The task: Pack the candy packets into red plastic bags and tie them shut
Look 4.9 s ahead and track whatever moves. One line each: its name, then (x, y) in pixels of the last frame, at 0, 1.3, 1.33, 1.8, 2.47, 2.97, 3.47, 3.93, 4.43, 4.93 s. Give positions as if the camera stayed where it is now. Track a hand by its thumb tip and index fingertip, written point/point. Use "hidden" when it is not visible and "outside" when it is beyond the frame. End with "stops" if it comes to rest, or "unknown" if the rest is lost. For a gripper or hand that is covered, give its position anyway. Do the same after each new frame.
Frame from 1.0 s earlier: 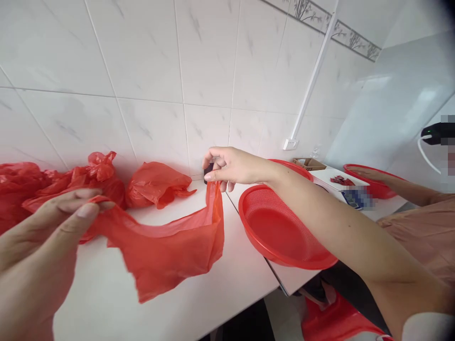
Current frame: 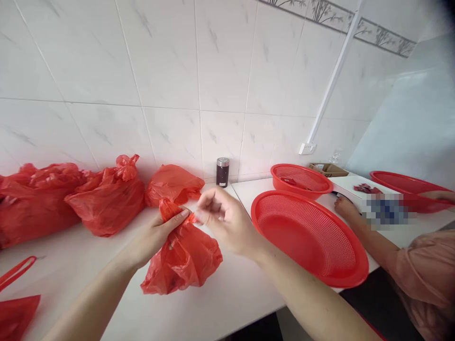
red plastic bag: (181, 256) (187, 269) (187, 269) (190, 273) (192, 261) (194, 268) (137, 270) (69, 283) stops
left hand: (188, 213)/(188, 224) (150, 263)/(155, 271) (150, 264)/(155, 270) (173, 251)/(177, 259) (165, 257)/(168, 261) (165, 252)/(168, 242) (135, 253)/(134, 254) (95, 269)/(83, 260) (171, 275)/(168, 264) (181, 233)/(180, 226)
right hand: (196, 216)/(198, 212) (217, 236)/(224, 242) (216, 236)/(223, 241) (201, 245)/(208, 249) (219, 232)/(219, 239) (222, 229)/(224, 238) (226, 230)/(227, 232) (219, 235)/(222, 234) unknown

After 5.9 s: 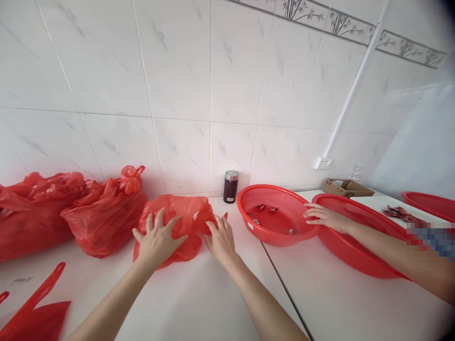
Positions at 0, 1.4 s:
red plastic bag: (176, 227) (239, 288)
left hand: (183, 232)/(178, 218) (167, 275)/(166, 276)
right hand: (210, 236)/(209, 225) (302, 308)/(286, 298)

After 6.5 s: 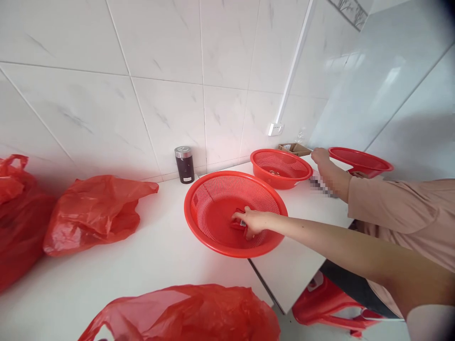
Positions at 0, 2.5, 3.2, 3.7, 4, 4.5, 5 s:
right hand: (250, 245)/(234, 223) (105, 206)/(88, 178) (98, 275)/(88, 272) unknown

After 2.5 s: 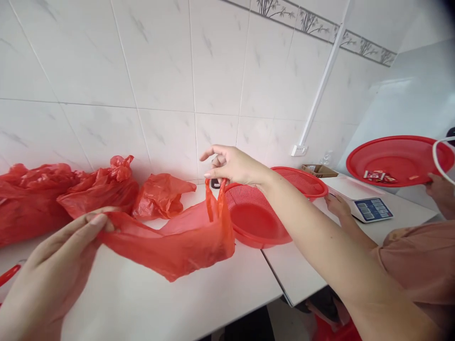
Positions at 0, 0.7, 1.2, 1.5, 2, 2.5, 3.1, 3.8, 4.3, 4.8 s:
red plastic bag: (178, 244) (182, 260) (188, 263) (192, 265) (196, 277) (205, 271) (199, 277) (195, 286) (193, 279) (193, 279)
left hand: (110, 216)/(114, 217) (184, 208)/(182, 225) unknown
right hand: (206, 177)/(201, 165) (192, 210)/(189, 208) (270, 207)/(262, 183) (206, 226)/(200, 212) (221, 220)/(222, 198) (201, 239)/(195, 227) (217, 236)/(222, 255) (209, 277)/(208, 267) (217, 260)/(216, 263) (216, 263)/(214, 256)

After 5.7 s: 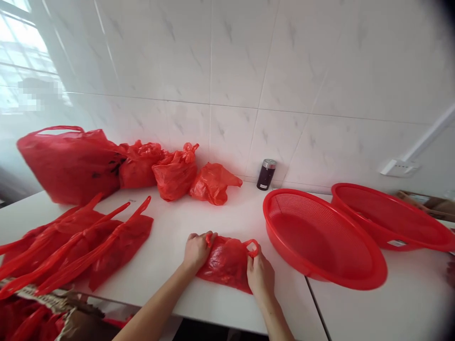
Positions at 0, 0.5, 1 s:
red plastic bag: (227, 262) (226, 262) (219, 268)
right hand: (252, 255)/(249, 246) (255, 246)/(252, 259) (262, 244)/(255, 256)

